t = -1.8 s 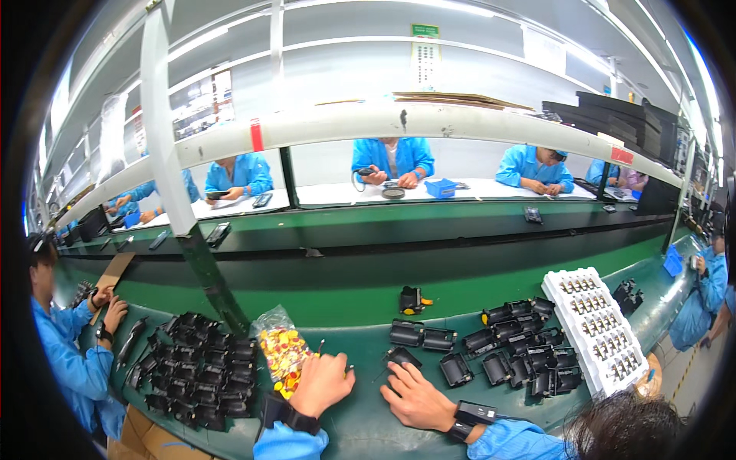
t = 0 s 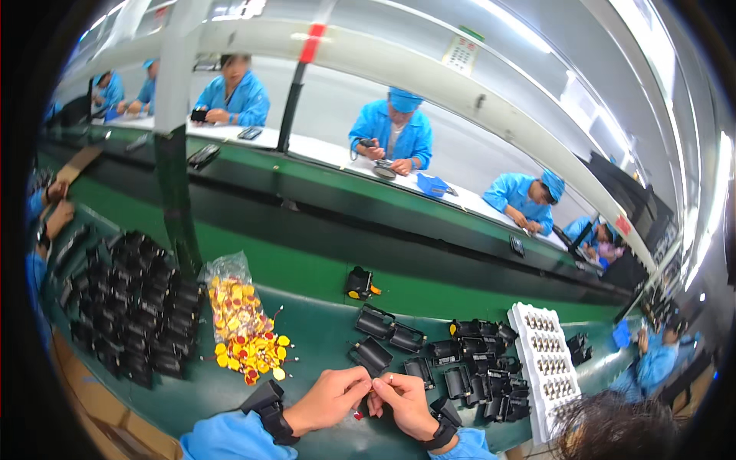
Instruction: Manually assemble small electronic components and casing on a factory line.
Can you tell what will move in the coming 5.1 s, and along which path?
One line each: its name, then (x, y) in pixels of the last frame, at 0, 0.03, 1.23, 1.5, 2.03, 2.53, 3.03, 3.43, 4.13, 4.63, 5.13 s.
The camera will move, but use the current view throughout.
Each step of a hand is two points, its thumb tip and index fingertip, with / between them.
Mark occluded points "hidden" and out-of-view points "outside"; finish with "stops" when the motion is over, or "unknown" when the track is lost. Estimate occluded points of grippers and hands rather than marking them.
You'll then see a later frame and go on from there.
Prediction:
black plastic casing: (370, 355) (370, 355) (370, 355) (370, 355) (364, 344) (352, 403) (336, 377) (361, 384) stops
yellow disc with wire: (373, 381) (377, 381) (390, 369) (394, 367) (418, 347) (394, 356) (394, 359) (368, 380) (365, 393) (358, 411) (368, 389)
red adhesive backing film: hidden hidden (362, 386) (357, 391) (348, 400) (348, 400) (348, 400) hidden hidden hidden hidden
left hand: (368, 384)/(363, 394) (371, 384)/(366, 394) (358, 392)/(352, 394) (358, 408)/(341, 403) (378, 368)/(366, 362) (363, 403)/(334, 381) (332, 408)/(328, 396) (372, 396)/(364, 389) (368, 397)/(360, 397) (360, 379)/(359, 383) (373, 401)/(365, 390)
right hand: (374, 382)/(367, 396) (377, 382)/(371, 396) (401, 367)/(397, 386) (405, 364)/(401, 380) (427, 346)/(423, 359) (403, 354)/(394, 360) (404, 355)/(397, 365) (381, 380)/(373, 386) (374, 393)/(372, 396) (371, 412)/(367, 410) (379, 391)/(371, 396)

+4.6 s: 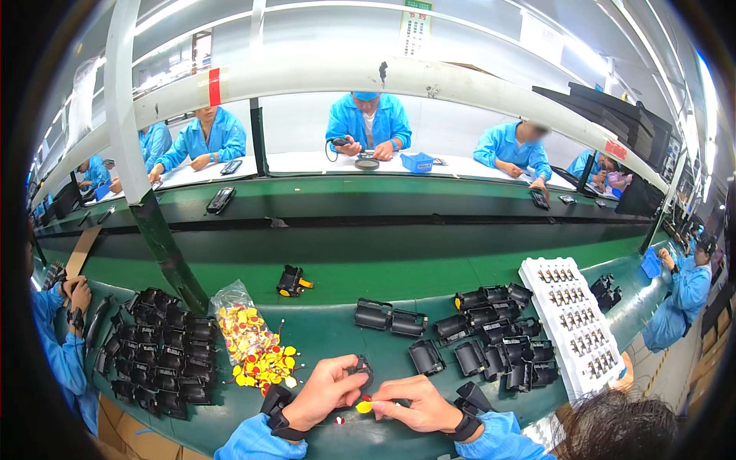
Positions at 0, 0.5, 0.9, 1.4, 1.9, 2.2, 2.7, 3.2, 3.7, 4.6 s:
black plastic casing: (360, 373) (363, 376) (364, 379) (363, 379) (367, 381) (367, 377) (373, 381) (370, 371) (385, 378) (345, 363)
yellow disc with wire: (365, 407) (372, 384) (370, 392) (369, 391) (369, 391) (370, 392) hidden hidden hidden hidden
left hand: (364, 375)/(365, 379) (378, 395)/(371, 385) (376, 401)/(371, 385) (375, 398)/(370, 387) (365, 377)/(369, 388) (371, 384)/(370, 390) (363, 387)/(362, 385) (365, 382)/(367, 378) (381, 377)/(388, 375) (339, 358)/(341, 363)
right hand: (376, 406)/(373, 404) (383, 384)/(378, 390) (381, 389)/(377, 393) (380, 388)/(378, 392) (380, 392)/(380, 393) (381, 388)/(380, 390) (372, 389)/(366, 360) (364, 382)/(365, 355) (381, 381)/(381, 364) (528, 369)/(532, 372)

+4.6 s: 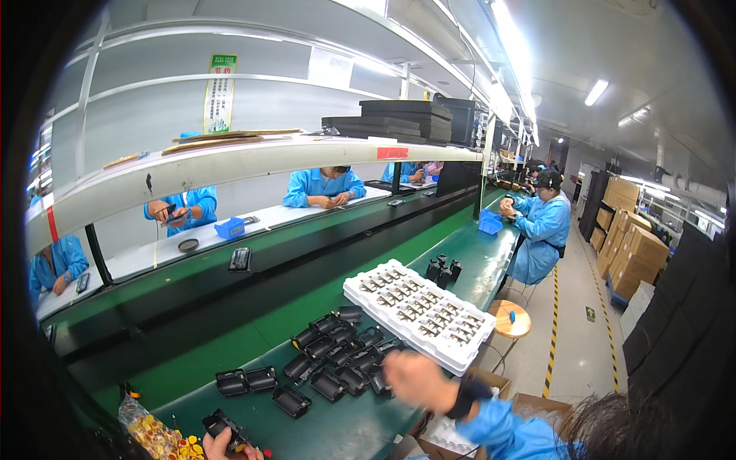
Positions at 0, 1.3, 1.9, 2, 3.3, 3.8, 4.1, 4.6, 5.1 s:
black plastic casing: (223, 430) (215, 456) (241, 343) (253, 341) (206, 356) stops
yellow disc with wire: hidden hidden hidden hidden hidden hidden hidden (213, 435) (253, 426)
left hand: (225, 429)/(231, 433) (267, 435)/(267, 441) (243, 430)/(237, 432) (239, 432)/(233, 435) (212, 417)/(206, 417) outside/(210, 453) (206, 453)/(206, 451) (205, 426)/(201, 429) (227, 422)/(235, 427)
right hand: (390, 372)/(395, 372) (279, 440)/(288, 440) (261, 335)/(271, 334) (269, 332)/(275, 326) (262, 427)/(268, 427) (257, 426)/(265, 428) (256, 427)/(265, 428) (256, 430)/(262, 429) (255, 427)/(250, 424)

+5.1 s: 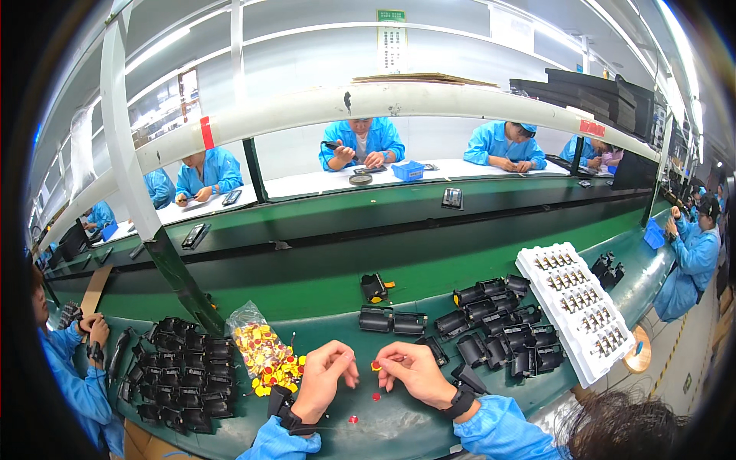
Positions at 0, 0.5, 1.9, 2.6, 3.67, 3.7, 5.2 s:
black plastic casing: (376, 319) (376, 319) (376, 319) (360, 348) (366, 372) (366, 372) (376, 369)
yellow disc with wire: (376, 366) (374, 370) (409, 334) (388, 353) (372, 379) (372, 380) (374, 372)
left hand: (352, 355)/(357, 362) (377, 377)/(376, 369) (388, 373)/(365, 373) (359, 361)/(364, 356) (382, 387)/(373, 383) (382, 388)/(373, 384) (371, 367)/(382, 371)
right hand: (379, 367)/(373, 363) (383, 362)/(378, 377) (415, 332)/(412, 342) (394, 348)/(392, 360) (383, 378)/(382, 381) (382, 379)/(381, 382) (375, 374)/(373, 355)

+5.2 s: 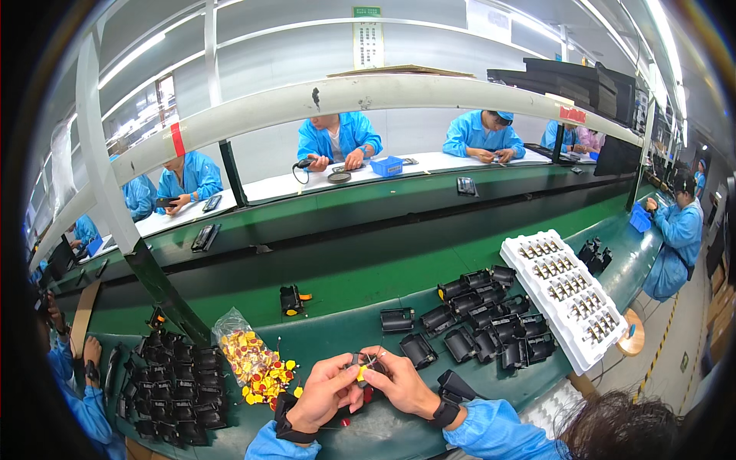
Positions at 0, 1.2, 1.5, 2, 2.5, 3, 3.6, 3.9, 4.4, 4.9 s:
black plastic casing: (362, 370) (314, 350) (333, 370) (366, 383) (365, 384) (360, 380) (401, 272) (379, 279) stops
yellow disc with wire: (361, 373) (325, 368) hidden hidden hidden hidden hidden (382, 289) stops
yellow disc with wire: (316, 401) (316, 401) (316, 401) (316, 401) (316, 401) (316, 401) (330, 389) (337, 382) (351, 368) (357, 364)
small silver metal component: hidden hidden (561, 299) (385, 370) (389, 366) (383, 363) hidden hidden hidden hidden
left hand: (358, 368)/(369, 371) (316, 351)/(320, 350) (333, 361)/(335, 356) (379, 377)/(365, 375) (381, 375)/(375, 378) (379, 377)/(366, 371) (333, 395)/(321, 387) (333, 394)/(332, 383) (353, 374)/(358, 368) (353, 369)/(357, 374)
right hand: (363, 374)/(360, 355) (572, 314)/(578, 307) (556, 309)/(560, 318) (384, 378)/(398, 383) (389, 378)/(397, 385) (381, 368)/(392, 371) (409, 261)/(416, 262) (360, 366)/(360, 365) (365, 360)/(354, 381) (367, 362)/(370, 377)

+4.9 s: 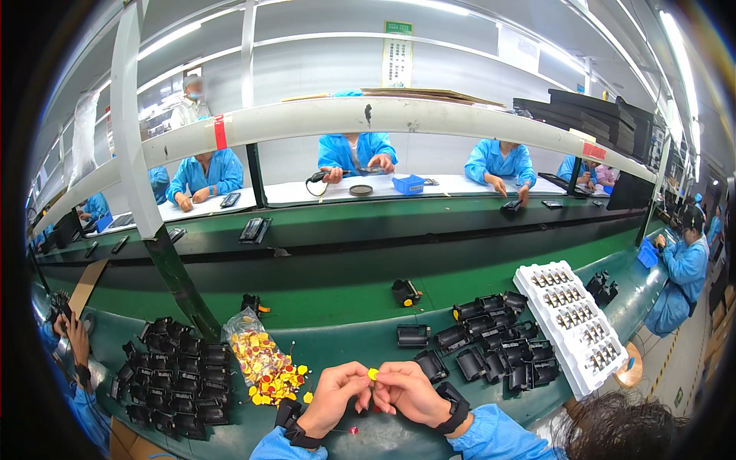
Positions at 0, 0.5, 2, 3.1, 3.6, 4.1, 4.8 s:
black plastic casing: (430, 366) hidden (396, 362) (382, 375) (381, 373) (380, 371) (360, 362)
yellow disc with wire: (373, 374) (419, 341) (428, 329) (383, 391) (382, 386) hidden hidden
left hand: (368, 378)/(371, 383) (370, 398)/(364, 397) (400, 376)/(396, 374) (381, 385)/(381, 391) (382, 377)/(386, 381) (370, 375)/(374, 380) (361, 370)/(358, 378)
right hand: (383, 373)/(384, 387) (428, 340)/(429, 354) (433, 331)/(432, 343) (384, 387)/(375, 361) (379, 380)/(375, 368) (371, 378)/(379, 356) (515, 375)/(518, 364)

